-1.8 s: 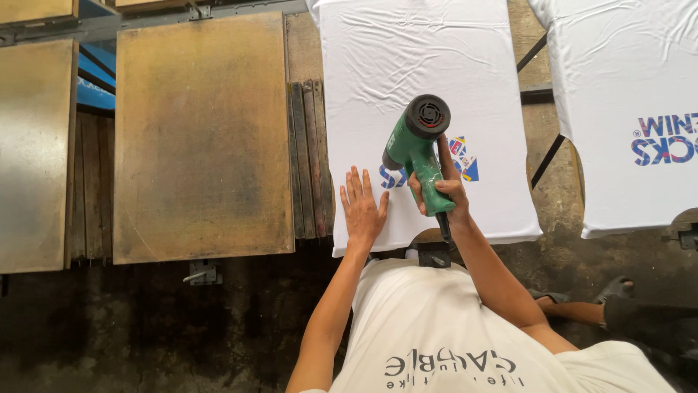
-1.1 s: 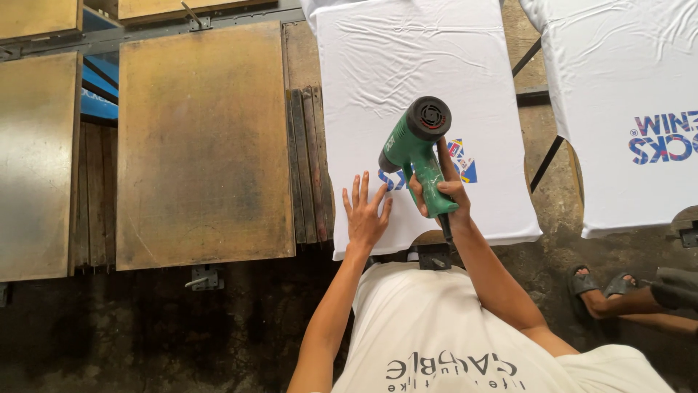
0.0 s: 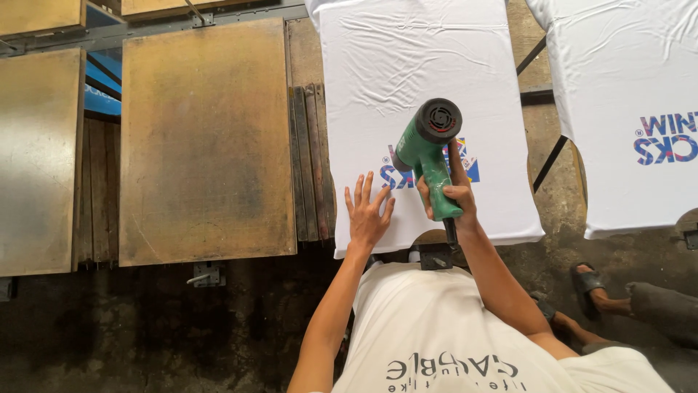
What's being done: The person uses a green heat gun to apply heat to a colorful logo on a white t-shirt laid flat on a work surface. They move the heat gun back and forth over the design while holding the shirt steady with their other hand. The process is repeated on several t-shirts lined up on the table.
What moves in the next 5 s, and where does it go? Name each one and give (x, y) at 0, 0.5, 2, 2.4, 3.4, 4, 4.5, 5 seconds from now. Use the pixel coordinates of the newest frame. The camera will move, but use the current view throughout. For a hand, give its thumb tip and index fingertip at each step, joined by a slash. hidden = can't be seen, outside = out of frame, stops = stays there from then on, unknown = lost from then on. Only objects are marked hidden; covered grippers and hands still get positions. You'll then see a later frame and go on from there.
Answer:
green heat gun: (428, 151) (427, 154) (421, 128) (423, 130) (427, 119) (434, 130) (441, 123) (447, 131)
left hand: (393, 199)/(390, 189) (390, 195)/(378, 176) unknown
right hand: (443, 186)/(446, 135) (454, 193)/(448, 138) (437, 159)/(438, 113) (440, 160)/(441, 113) (441, 151)/(446, 104) (452, 160)/(452, 112) (454, 156)/(463, 109) (465, 164)/(469, 116)

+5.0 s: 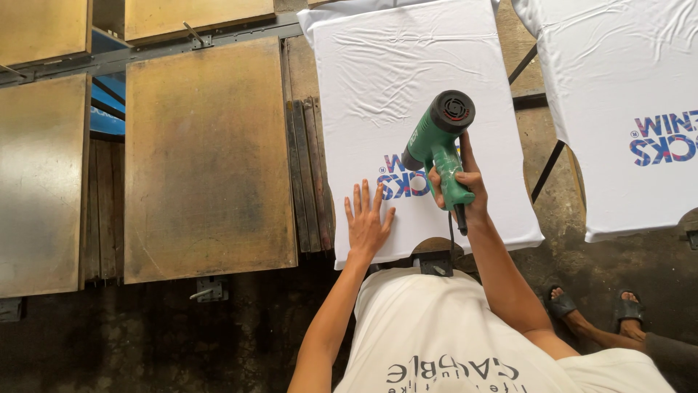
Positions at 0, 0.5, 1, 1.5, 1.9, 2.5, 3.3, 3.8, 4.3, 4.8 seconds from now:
green heat gun: (437, 142) (439, 138) (426, 133) (437, 140) (424, 145) (414, 135) (428, 140) (448, 134) (423, 128) (434, 128)
left hand: (394, 208)/(382, 184) (386, 208)/(380, 211) (396, 213)/(390, 192) (403, 214)/(390, 188) (401, 213)/(388, 187) (401, 213)/(384, 187) (400, 212)/(384, 186) (409, 201)/(395, 178) (410, 197)/(396, 173) (405, 194)/(388, 171)
right hand: (456, 173)/(458, 126) (456, 169)/(460, 123) (446, 164)/(446, 119) (456, 172)/(455, 124) (447, 174)/(443, 129) (432, 164)/(432, 120) (453, 173)/(448, 125) (466, 166)/(467, 121) (444, 158)/(443, 114) (454, 161)/(455, 115)

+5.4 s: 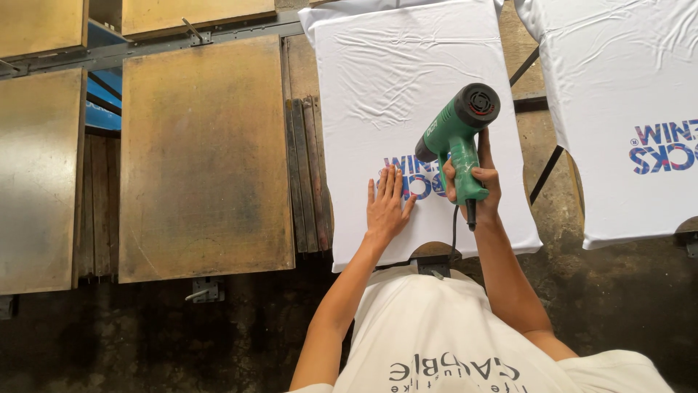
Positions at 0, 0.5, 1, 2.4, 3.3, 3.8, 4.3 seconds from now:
green heat gun: (457, 134) (456, 146) (464, 147) (468, 146) (470, 129) (489, 129) (493, 137)
left hand: (416, 196)/(400, 172) (416, 195)/(398, 170) (418, 196)/(399, 170) (419, 196)/(405, 171) (440, 204)/(433, 175) stops
right hand: (472, 168)/(477, 123) (477, 180)/(475, 132) (485, 181)/(484, 134) (490, 181)/(488, 132) (487, 164)/(490, 116) (511, 165)/(507, 122) (510, 176)/(507, 129)

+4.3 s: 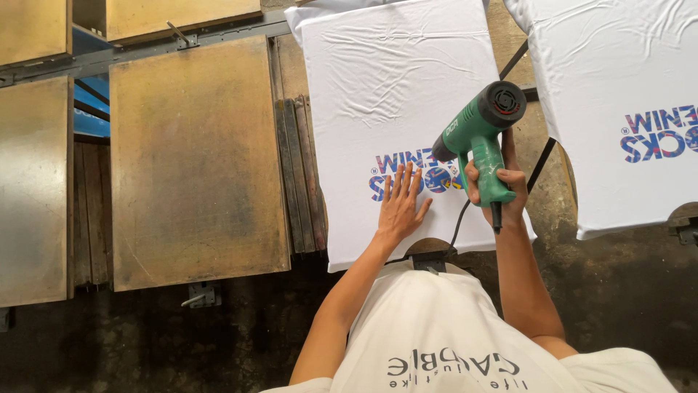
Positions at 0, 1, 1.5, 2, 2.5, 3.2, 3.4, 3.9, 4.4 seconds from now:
green heat gun: (481, 132) (487, 141) (480, 128) (495, 124) (498, 132) (503, 136) (499, 130) (496, 118) (492, 129)
left hand: (432, 199)/(421, 169) (418, 185)/(400, 159) (418, 186)/(400, 159) unknown
right hand: (500, 171)/(496, 124) (509, 180)/(507, 132) (502, 164)/(499, 118) (514, 158)/(515, 114) (520, 168)/(522, 120) (523, 169)/(529, 122) (517, 163)/(523, 117) (516, 151)/(521, 106) (517, 165)/(514, 119)

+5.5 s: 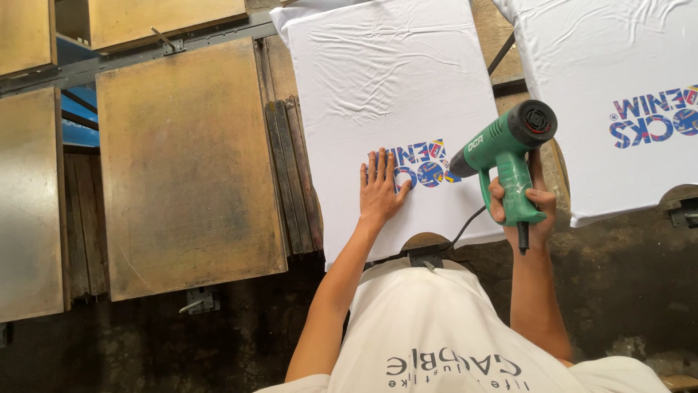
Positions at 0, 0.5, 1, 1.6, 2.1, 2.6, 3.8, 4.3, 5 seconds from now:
green heat gun: (504, 148) (496, 164) (489, 125) (466, 115) (468, 133) (483, 150) (442, 134) (439, 120) (400, 123)
left hand: (411, 181)/(392, 155) (410, 180)/(392, 155) (410, 182)/(391, 156) (409, 182)/(391, 156) (408, 183)/(389, 156) (405, 183)/(387, 158) (408, 208)/(394, 180) stops
right hand: (529, 187)/(528, 137) (520, 204)/(522, 152) (515, 161)/(513, 113) (491, 151)/(485, 108) (499, 170)/(488, 125) (510, 187)/(505, 136) (467, 168)/(461, 119) (457, 155)/(461, 105) (426, 154)/(420, 105)

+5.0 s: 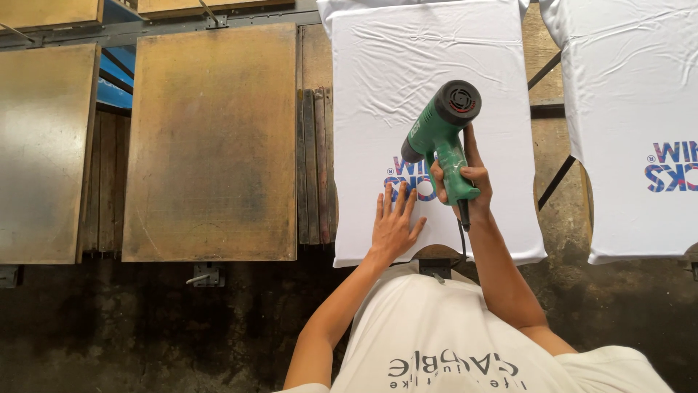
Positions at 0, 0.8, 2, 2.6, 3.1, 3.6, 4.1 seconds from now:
green heat gun: (441, 132) (427, 153) (463, 173) (449, 138) (478, 151) (485, 182) (509, 150)
left hand: (425, 218)/(416, 191) (400, 219)/(383, 196) (416, 212)/(394, 183) (422, 202)/(403, 172) (424, 202)/(405, 173) (415, 195)/(408, 171) (442, 202)/(427, 173)
right hand: (462, 168)/(463, 118) (458, 188)/(446, 137) (490, 214)/(484, 159) (471, 174)/(472, 125) (500, 191)/(501, 139) (516, 225)/(508, 169) (533, 190)/(530, 145)

